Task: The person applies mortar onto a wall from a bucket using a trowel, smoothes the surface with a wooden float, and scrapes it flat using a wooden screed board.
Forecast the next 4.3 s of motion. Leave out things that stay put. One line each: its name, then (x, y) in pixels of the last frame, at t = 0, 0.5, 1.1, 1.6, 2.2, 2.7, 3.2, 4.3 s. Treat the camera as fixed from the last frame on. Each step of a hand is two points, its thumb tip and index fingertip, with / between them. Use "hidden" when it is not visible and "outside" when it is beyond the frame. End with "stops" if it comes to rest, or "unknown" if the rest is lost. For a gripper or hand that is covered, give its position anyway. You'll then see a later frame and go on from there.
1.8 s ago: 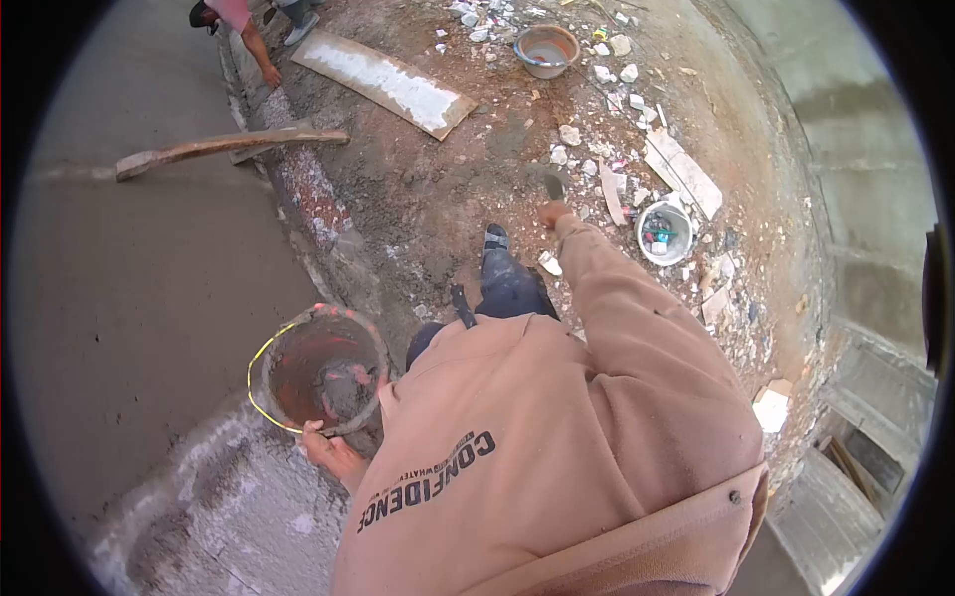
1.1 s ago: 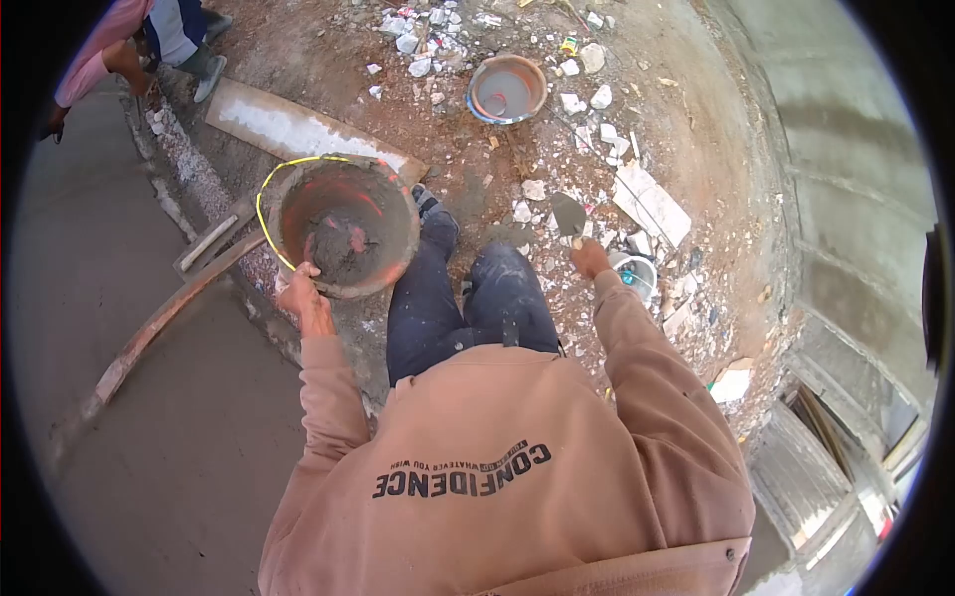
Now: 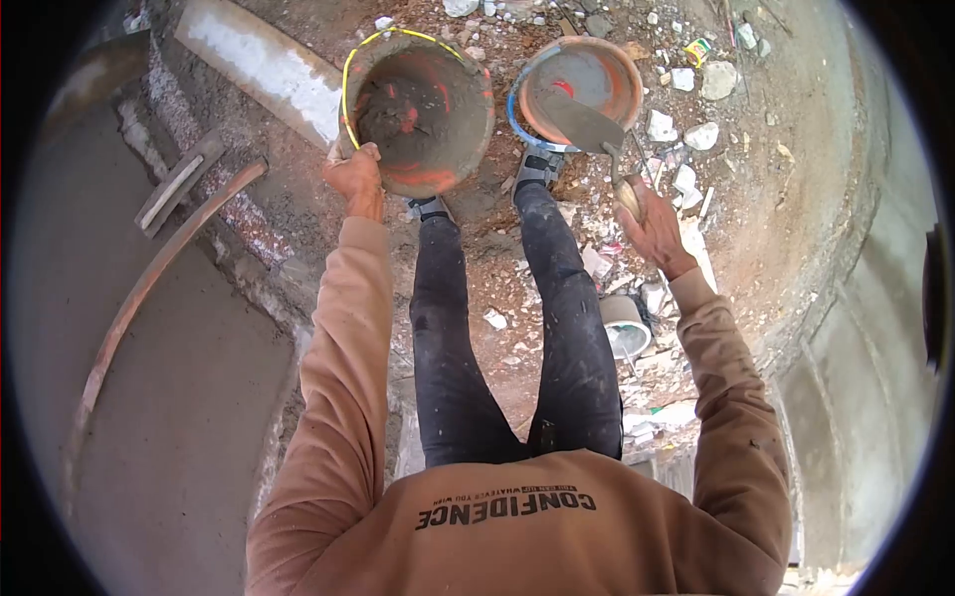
mortar bucket with yellow handle: (419, 115) (401, 181) (426, 289) outside (357, 574) (395, 566) (425, 557) (397, 543)
steel trowel with wooden handle: (600, 140) (611, 112) (484, 301) (347, 516) (370, 547) (389, 542) (416, 525) (400, 534)
left hand: (372, 145)/(360, 130) (360, 226)/(346, 210) (379, 335)/(351, 309) outside (367, 571)/(346, 566) (409, 568)/(392, 566) (434, 558)/(425, 559) (405, 550)/(394, 550)
right hand: (617, 204)/(626, 185) (618, 138)/(635, 135) (559, 334)/(548, 313) (403, 522)/(396, 515) (401, 556)/(387, 545) (401, 545)/(388, 537) (431, 527)/(427, 520) (410, 533)/(411, 531)

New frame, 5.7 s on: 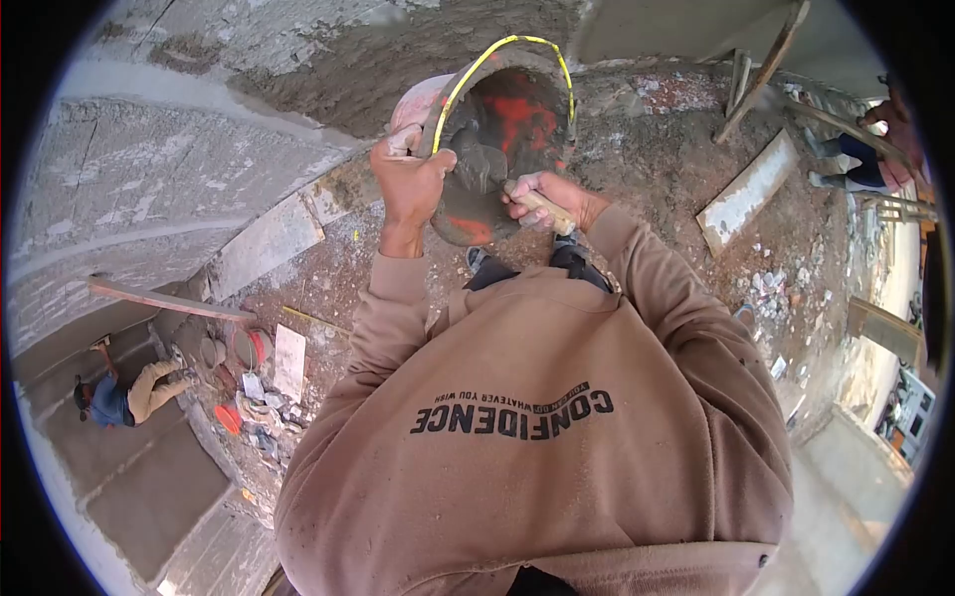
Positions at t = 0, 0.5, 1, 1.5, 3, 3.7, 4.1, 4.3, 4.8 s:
mortar bucket with yellow handle: (489, 149) (458, 127) (431, 112) (428, 160) (395, 107) (388, 123) (434, 169) (449, 215) (459, 159)
steel trowel with wooden handle: (503, 182) (526, 142) hidden hidden hidden hidden (440, 210) (452, 246) (641, 69)
left hand: (446, 154)/(431, 157) (400, 145)/(383, 108) (366, 142)/(343, 113) (355, 196)/(347, 181) (338, 140)/(326, 138) (324, 157)/(333, 173) (396, 192)/(370, 168) (404, 223)/(392, 195) (398, 182)/(378, 155)
right hand: (521, 193)/(513, 198) (572, 179)/(540, 178) unknown

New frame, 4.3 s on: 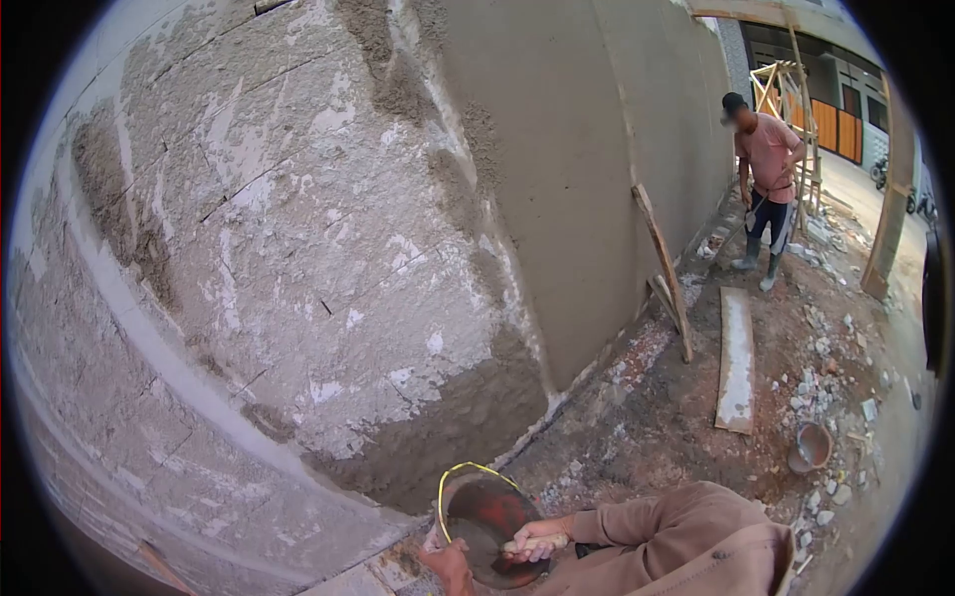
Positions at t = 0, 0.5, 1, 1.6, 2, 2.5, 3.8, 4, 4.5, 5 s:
mortar bucket with yellow handle: (491, 529) (485, 494) (471, 498) (490, 493) (509, 480) (505, 457) (619, 432) (640, 430) (613, 423) (594, 429)
steel trowel with wooden handle: (500, 547) (537, 396) (662, 227) (524, 438) (533, 486) (544, 411) (625, 463) (655, 434) (672, 213) (566, 219)
left hand: (462, 541)/(449, 526) (450, 516)/(433, 503) (438, 524)/(425, 518) (462, 514)/(445, 504) (496, 500)/(489, 491) (472, 476)/(455, 459) (618, 457)/(618, 456) (630, 456)/(616, 450) (604, 450)/(585, 448) (584, 454)/(579, 455)
right hand: (518, 547)/(511, 554) (564, 420)/(548, 418) (613, 230)/(631, 224) (549, 447)/(542, 445) (543, 511)/(546, 513) (572, 430)/(555, 431) (643, 468)/(644, 471) (673, 424)/(669, 437) (663, 234)/(660, 225) (577, 247)/(578, 239)

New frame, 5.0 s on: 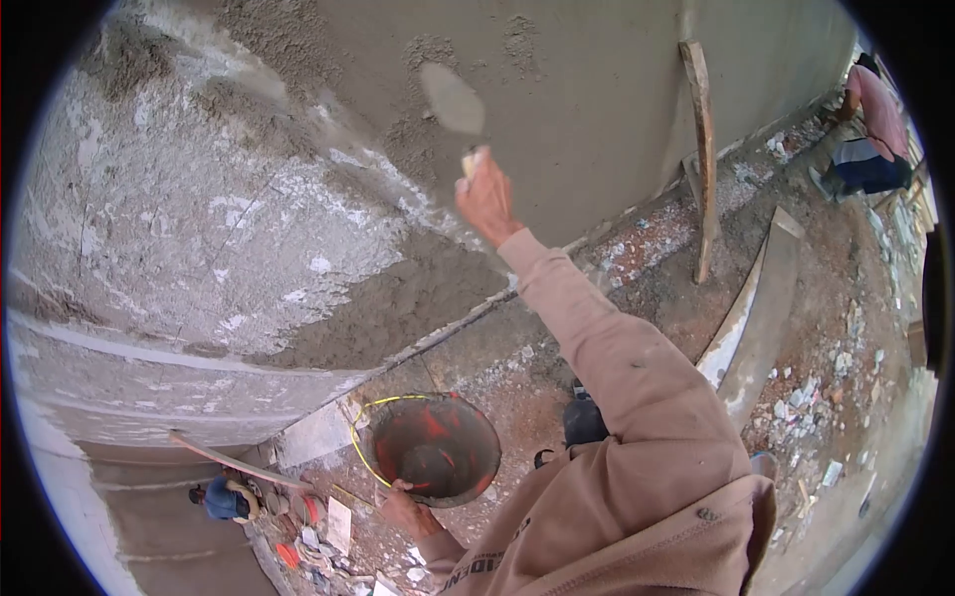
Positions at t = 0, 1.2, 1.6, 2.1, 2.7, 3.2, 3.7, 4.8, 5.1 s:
mortar bucket with yellow handle: (431, 448) (477, 407) (449, 399) (384, 393) (405, 356) (400, 361) (473, 377) (411, 366) (463, 351)
steel trowel with wooden handle: (463, 122) (494, 498) (780, 128) hidden (210, 212) (403, 365) (438, 422) (511, 265) (598, 376)
left hand: (395, 483)/(391, 482) (438, 505)/(413, 484) (407, 466)/(389, 452) (370, 430)/(352, 421) (358, 400)/(343, 387) (344, 399)/(337, 383) (422, 394)/(424, 374) (394, 365)/(390, 362) (452, 345)/(441, 344)
right hand: (473, 182)/(482, 162) (537, 505)/(515, 508) (769, 263)/(739, 174) unknown

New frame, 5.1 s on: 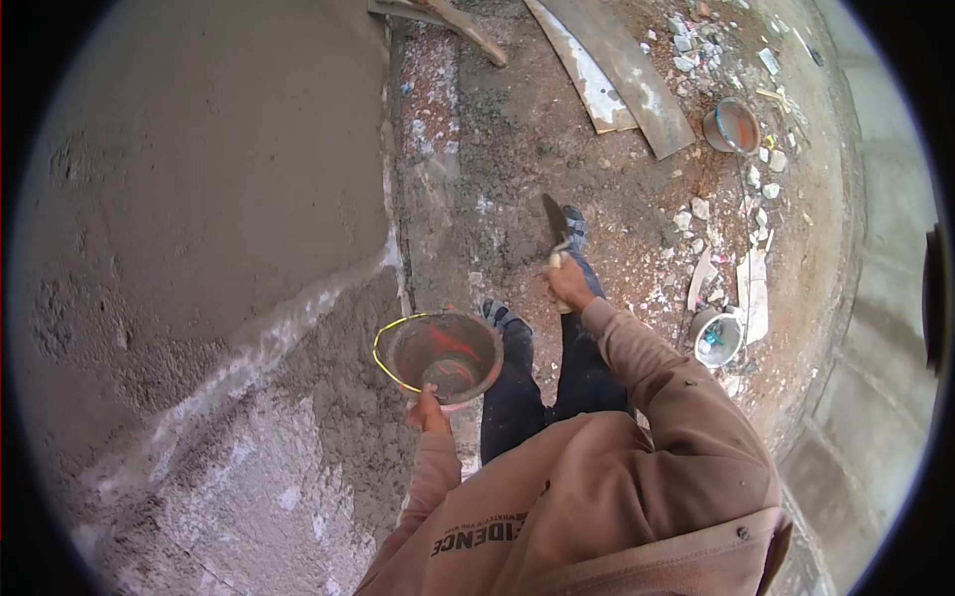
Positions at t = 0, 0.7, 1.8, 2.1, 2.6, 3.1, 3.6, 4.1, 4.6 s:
mortar bucket with yellow handle: (443, 359) (569, 51) (617, 1) stops
steel trowel with wooden handle: (555, 234) (707, 223) (580, 21) outside outside outside (567, 11) (549, 332) (668, 440)
rectangular wooden float: (406, 10) (406, 10) (422, 8) outside outside (496, 23) (571, 183) (552, 341) (517, 394)
left hand: (432, 385)/(426, 393) (591, 5)/(574, 17) outside outside outside outside/(492, 10) (615, 235)/(574, 220) (601, 445)/(590, 422) (636, 443)/(619, 423)
right hand: (549, 270)/(555, 266) (690, 239)/(691, 249) (578, 22)/(578, 24) outside outside outside (604, 6)/outside (632, 321)/(600, 289) (707, 403)/(683, 385)

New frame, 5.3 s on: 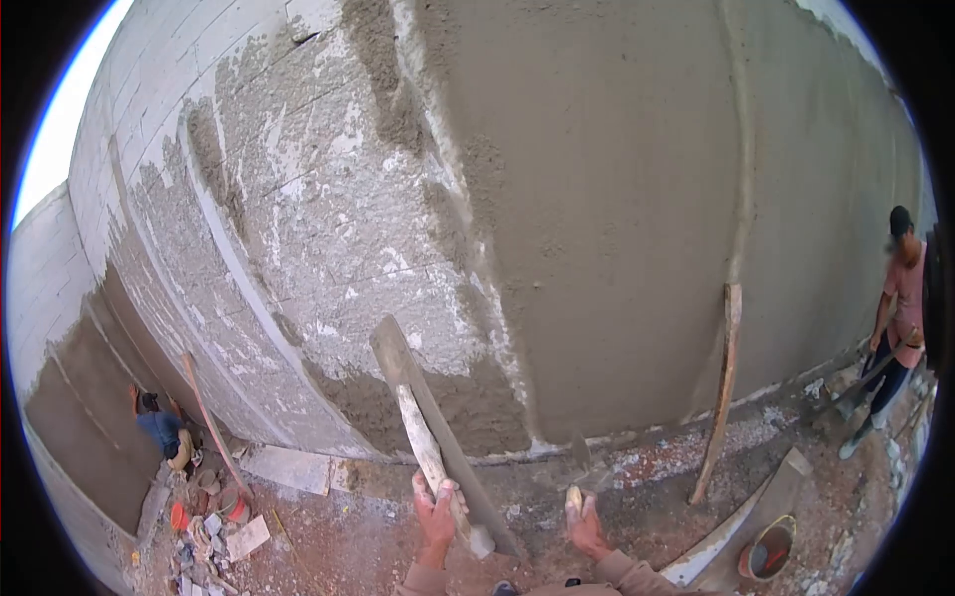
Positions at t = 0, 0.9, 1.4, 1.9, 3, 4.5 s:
steel trowel with wooden handle: (579, 474) (541, 368) (617, 398) (603, 379) (604, 381) hidden
rectangular wooden float: (440, 443) (410, 299) (399, 75) (398, 59) (412, 60) hidden
left hand: (445, 484)/(435, 468) (415, 318)/(414, 313) (407, 71)/(383, 64) (400, 45)/(379, 33) (413, 45)/(398, 28) unknown
right hand: (568, 504)/(575, 496) (552, 407)/(543, 408) (627, 413)/(619, 416) (631, 392)/(629, 396) (632, 394)/(633, 397) unknown

